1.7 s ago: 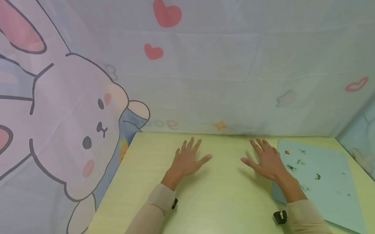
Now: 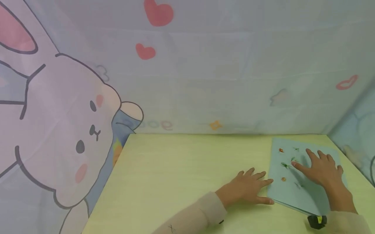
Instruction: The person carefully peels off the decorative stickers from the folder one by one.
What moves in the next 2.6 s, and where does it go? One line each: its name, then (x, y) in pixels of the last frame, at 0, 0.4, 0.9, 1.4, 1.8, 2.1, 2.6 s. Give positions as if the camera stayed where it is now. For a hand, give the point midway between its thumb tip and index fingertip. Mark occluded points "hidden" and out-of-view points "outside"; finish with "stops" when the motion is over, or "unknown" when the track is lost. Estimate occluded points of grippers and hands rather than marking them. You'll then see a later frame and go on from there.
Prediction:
light blue paper folder: (309, 179) (308, 178) (301, 178) (291, 178) (282, 179) (274, 179) (259, 180)
left hand: (268, 187) (276, 198) (268, 197) (263, 188) (261, 183) (257, 180) (252, 178)
right hand: (292, 153) (292, 160) (287, 164) (280, 167) (271, 170) (264, 170) (250, 173)

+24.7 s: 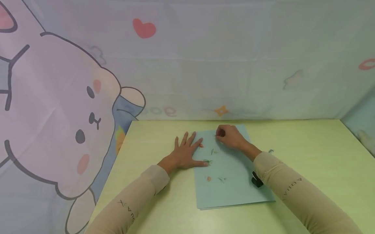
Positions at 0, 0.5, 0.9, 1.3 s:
small green sprig sticker: (217, 136) (218, 136) (221, 136) (228, 134)
right hand: (213, 136) (215, 135) (218, 134) (225, 133)

